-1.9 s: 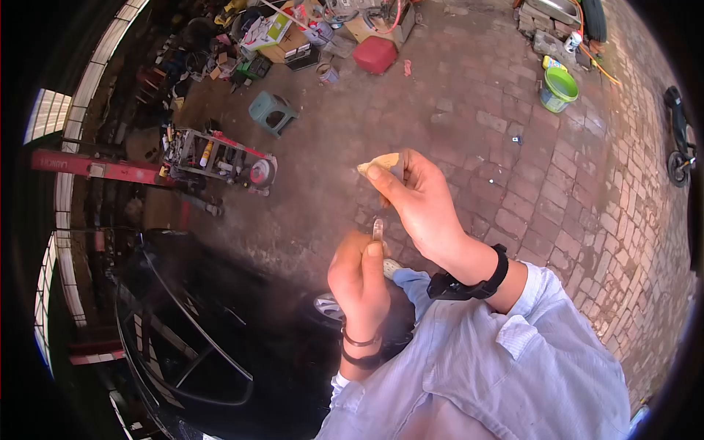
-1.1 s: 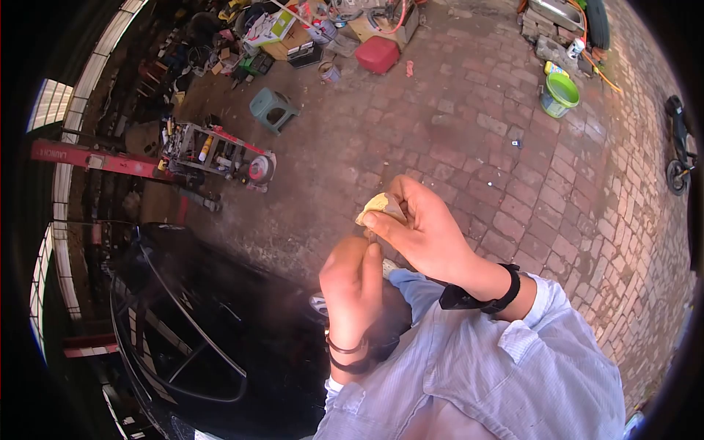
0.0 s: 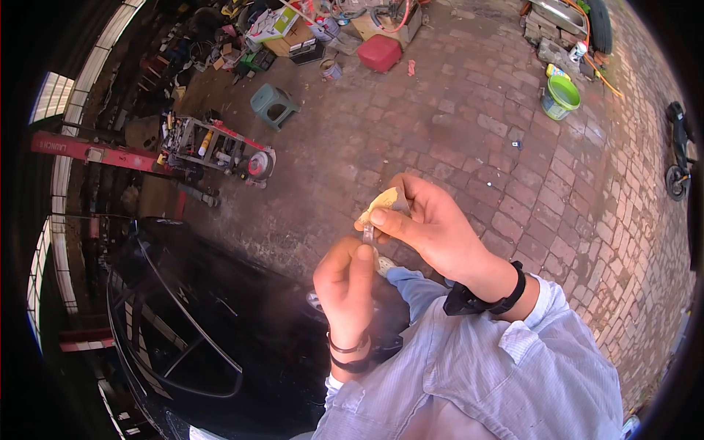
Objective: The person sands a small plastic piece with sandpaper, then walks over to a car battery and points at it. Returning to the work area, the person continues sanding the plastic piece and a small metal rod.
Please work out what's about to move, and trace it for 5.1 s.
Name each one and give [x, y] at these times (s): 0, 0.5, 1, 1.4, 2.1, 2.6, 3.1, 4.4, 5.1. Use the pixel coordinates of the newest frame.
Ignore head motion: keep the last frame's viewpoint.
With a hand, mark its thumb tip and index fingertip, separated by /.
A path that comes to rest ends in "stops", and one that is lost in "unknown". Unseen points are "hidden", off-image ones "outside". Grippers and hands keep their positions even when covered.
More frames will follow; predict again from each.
folded tan sandpaper: [384, 201] [383, 194] [376, 213] [375, 206] [379, 191] [389, 203] [381, 199] [397, 210] [375, 246]
small ring-shaped piece with a tab: [368, 235] [365, 240] [361, 243] [362, 239] [356, 234] [353, 237] hidden [353, 234] [333, 237]
left hand: [363, 247]/[371, 264] [364, 256]/[366, 264] [360, 251]/[369, 251] [354, 249]/[359, 256] [346, 246]/[357, 252] [338, 241]/[360, 264] [381, 232]/[381, 237] [354, 246]/[370, 240] [340, 246]/[342, 236]
right hand: [376, 211]/[377, 210] [371, 210]/[375, 211] [363, 226]/[380, 221] [366, 215]/[388, 216] [374, 191]/[388, 196] [376, 211]/[386, 212] [372, 209]/[387, 213] [391, 222]/[390, 210] [367, 255]/[368, 239]

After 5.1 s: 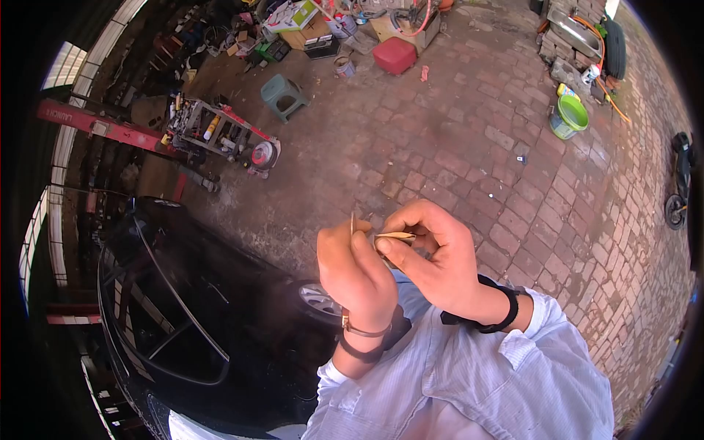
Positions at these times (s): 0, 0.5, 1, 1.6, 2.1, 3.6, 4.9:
folded tan sandpaper: [395, 236] [394, 216] [405, 215] [398, 282] [398, 283] [401, 265] [416, 211]
small ring-shaped piece with a tab: [353, 224] [352, 217] [358, 212] [383, 254] [388, 251] [393, 240] hidden
left hand: [359, 233]/[362, 224] [358, 222]/[373, 219] [357, 222]/[372, 218] [374, 262]/[387, 254] [389, 276]/[392, 265] [356, 250]/[371, 243] [350, 253]/[371, 287]
right hand: [386, 245]/[388, 230] [397, 220]/[382, 225] [400, 225]/[395, 215] [406, 286]/[400, 264] [415, 290]/[412, 275] [420, 269]/[416, 248] [411, 224]/[389, 216]

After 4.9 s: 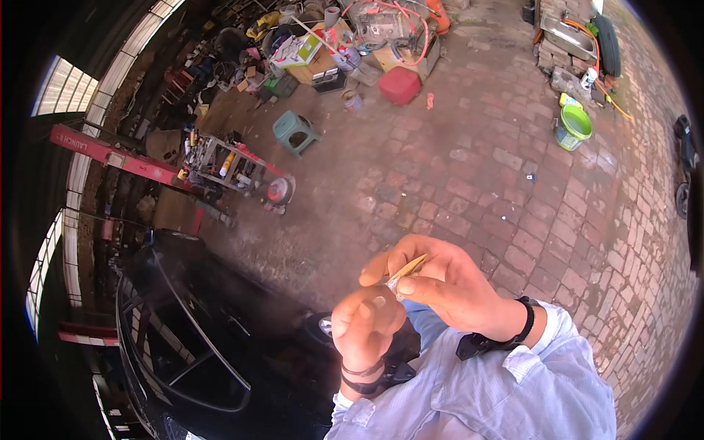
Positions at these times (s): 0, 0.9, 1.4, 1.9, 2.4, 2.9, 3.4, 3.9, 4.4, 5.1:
folded tan sandpaper: [406, 269] [416, 282] [396, 317] [388, 354] [395, 331] [382, 305] [401, 268] [389, 315] [394, 323] [403, 309]
small ring-shaped piece with a tab: hidden [385, 308] [370, 335] [371, 336] [370, 329] [377, 324] [393, 304] [388, 310] [384, 316] [389, 306]
left hand: [356, 303]/[376, 327] [395, 302]/[395, 301] [333, 319]/[373, 335] [351, 319]/[375, 340] [342, 302]/[370, 332] [358, 299]/[396, 314] [362, 292]/[388, 309] [370, 299]/[378, 307] [369, 315]/[388, 323] [379, 307]/[388, 311]
right hand: [402, 281]/[385, 274] [414, 294]/[406, 284] [398, 322]/[394, 310] [395, 344]/[381, 342] [391, 333]/[383, 322] [385, 312]/[379, 304] [405, 283]/[391, 276] [405, 321]/[399, 324] [401, 323]/[398, 315] [402, 308]/[402, 300]

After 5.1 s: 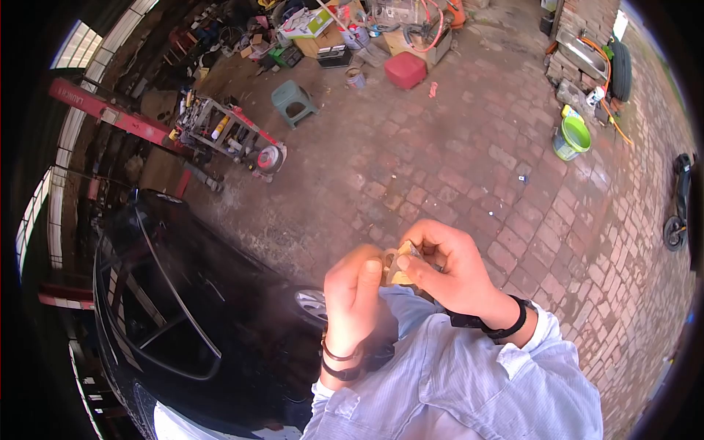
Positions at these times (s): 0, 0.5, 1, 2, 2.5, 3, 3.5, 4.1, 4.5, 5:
folded tan sandpaper: [404, 264] [402, 258] [399, 261] [405, 245] [401, 238] [408, 219] [398, 232] [411, 244] [402, 266] [406, 262]
small ring-shaped piece with a tab: [388, 260] [380, 233] [384, 242] [387, 228] [383, 220] [387, 221] [384, 229] [393, 243] [370, 252] hidden
left hand: [379, 258]/[385, 268] [369, 243]/[381, 254] [378, 251]/[376, 262] [378, 234]/[382, 249] [372, 227]/[381, 223] [373, 229]/[383, 228] [370, 237]/[380, 232] [388, 248]/[386, 260] [334, 233]/[360, 262] [368, 253]/[369, 279]
right hand: [403, 263]/[402, 254] [404, 242]/[402, 230] [392, 245]/[412, 235] [400, 223]/[423, 218] [397, 223]/[421, 217] [397, 212]/[421, 206] [398, 218]/[422, 215] [405, 226]/[406, 215] [396, 247]/[397, 242] [381, 278]/[402, 261]

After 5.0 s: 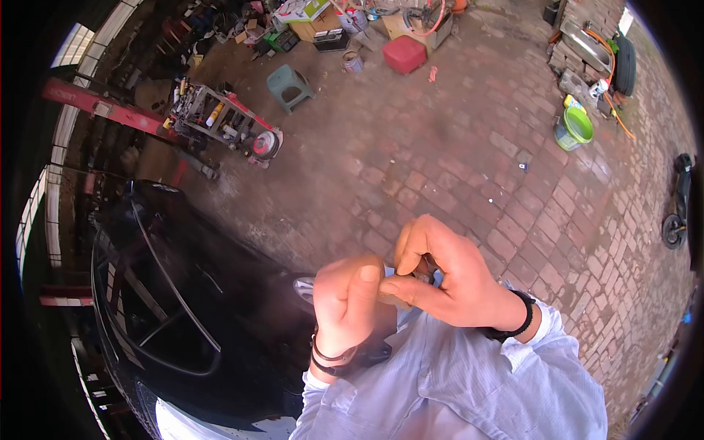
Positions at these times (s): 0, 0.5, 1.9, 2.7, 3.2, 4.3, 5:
folded tan sandpaper: [416, 274] [408, 283] [414, 280] [397, 260] [409, 265] [402, 279] [407, 261]
small ring-shaped piece with a tab: hidden hidden [375, 292] [373, 260] hidden [377, 279] [366, 267]
left hand: [373, 264]/[374, 288] [374, 269]/[372, 301] [338, 266]/[355, 300] [353, 234]/[370, 270] [354, 241]/[371, 271] [350, 253]/[363, 286] [326, 241]/[349, 277]
right hand: [388, 293]/[411, 273] [388, 293]/[410, 278] [416, 283]/[411, 274] [385, 266]/[406, 266] [393, 271]/[415, 269] [388, 286]/[411, 284] [410, 254]/[430, 266]

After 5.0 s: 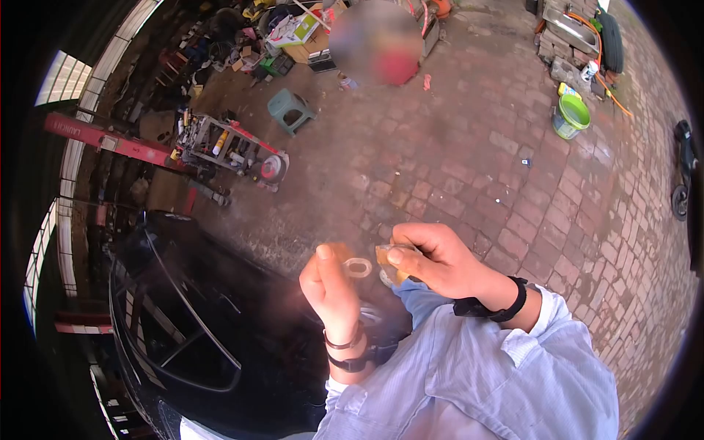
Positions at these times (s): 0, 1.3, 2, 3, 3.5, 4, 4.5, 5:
folded tan sandpaper: [392, 258] [392, 217] [396, 229] [384, 242] [387, 242] [384, 242] [384, 244] [385, 233]
small ring-shaped piece with a tab: [356, 267] [374, 235] [366, 224] [380, 226] [378, 228] [378, 229] [377, 232] [376, 250]
left hand: [319, 246]/[343, 278] [342, 218]/[362, 247] [375, 237]/[376, 228] [353, 236]/[369, 264] [354, 239]/[368, 262] [350, 239]/[367, 267] [350, 241]/[366, 265] [355, 244]/[368, 271]
right hand: [392, 252]/[415, 262] [395, 215]/[409, 225] [390, 232]/[410, 240] [383, 239]/[401, 247] [377, 245]/[404, 247] [378, 238]/[403, 242] [373, 249]/[401, 250] [378, 232]/[405, 239]

